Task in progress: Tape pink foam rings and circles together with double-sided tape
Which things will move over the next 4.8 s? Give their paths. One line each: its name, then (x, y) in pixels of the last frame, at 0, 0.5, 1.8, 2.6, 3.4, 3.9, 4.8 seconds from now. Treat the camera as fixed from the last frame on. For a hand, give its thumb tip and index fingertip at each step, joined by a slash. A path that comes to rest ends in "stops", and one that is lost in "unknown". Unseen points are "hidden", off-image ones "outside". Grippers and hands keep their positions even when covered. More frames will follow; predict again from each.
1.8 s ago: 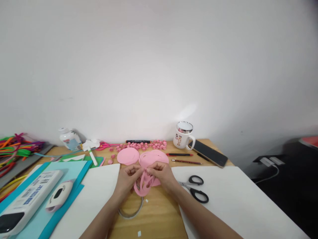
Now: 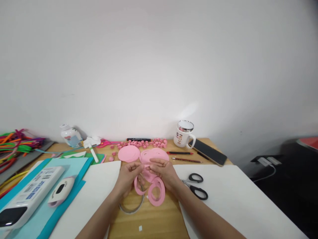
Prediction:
right hand: (151, 167)/(151, 161) (149, 173)/(154, 167) (150, 171)/(150, 164) (152, 169)/(151, 162) (152, 168)/(152, 165) (152, 168)/(151, 166) (151, 169)/(153, 168)

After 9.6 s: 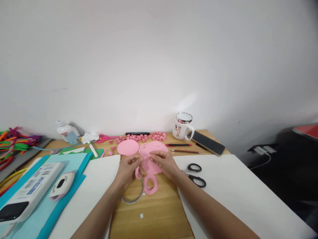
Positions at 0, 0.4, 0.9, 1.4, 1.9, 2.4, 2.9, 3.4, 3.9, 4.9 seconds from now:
pink spiral-cut strip: (148, 176) (147, 175) (147, 175) (146, 174) (145, 173) (147, 171) (145, 168) (148, 167) (147, 167) (148, 171)
left hand: (145, 159)/(144, 162) (145, 159)/(145, 161) (145, 159)/(144, 162) (145, 158)/(144, 162) (143, 160)/(143, 161) (148, 162)/(149, 161) (143, 159)/(149, 157) (150, 164)/(151, 163) (148, 160)/(145, 167) (147, 161)/(146, 166)

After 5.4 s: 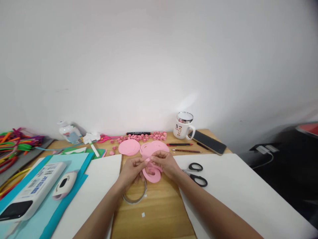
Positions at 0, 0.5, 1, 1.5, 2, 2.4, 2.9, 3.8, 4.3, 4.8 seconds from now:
pink spiral-cut strip: (151, 171) (149, 171) (149, 170) (149, 169) (148, 168) (148, 168) (149, 168) (148, 168) (147, 162) (145, 171)
left hand: (150, 161)/(149, 168) (149, 161)/(148, 166) (148, 160)/(149, 163) (147, 160)/(149, 160) (148, 160)/(148, 160) (148, 161)/(149, 160) (147, 160)/(149, 162) (149, 161)/(148, 164) (146, 158)/(147, 157) (148, 163)/(148, 156)

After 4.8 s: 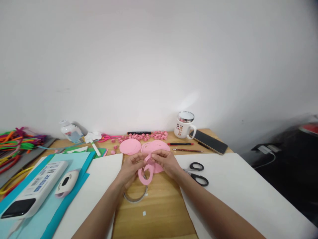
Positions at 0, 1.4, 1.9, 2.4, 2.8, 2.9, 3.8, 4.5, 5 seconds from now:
pink spiral-cut strip: (146, 170) (147, 165) (146, 163) (148, 165) (149, 166) (149, 167) (148, 164) (151, 162) (152, 163)

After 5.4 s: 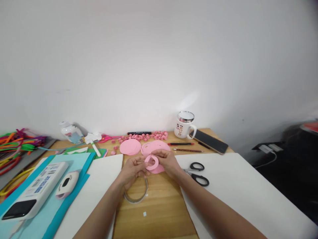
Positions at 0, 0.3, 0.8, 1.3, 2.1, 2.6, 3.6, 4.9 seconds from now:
pink spiral-cut strip: (151, 162) (151, 162) (152, 164) (152, 164) (151, 170) (146, 161) (148, 159) (151, 164)
left hand: (151, 164)/(152, 159) (151, 165)/(152, 159) (151, 164)/(151, 159) (150, 163)/(152, 161) (152, 164)/(152, 169) (144, 156)/(144, 158) (153, 165)/(151, 166) (148, 160)/(148, 159)
right hand: (152, 158)/(152, 154) (152, 157)/(151, 155) (151, 159)/(152, 157) (151, 162)/(153, 158) (149, 172)/(152, 161) (148, 166)/(147, 160) (151, 159)/(151, 154) (149, 159)/(149, 162)

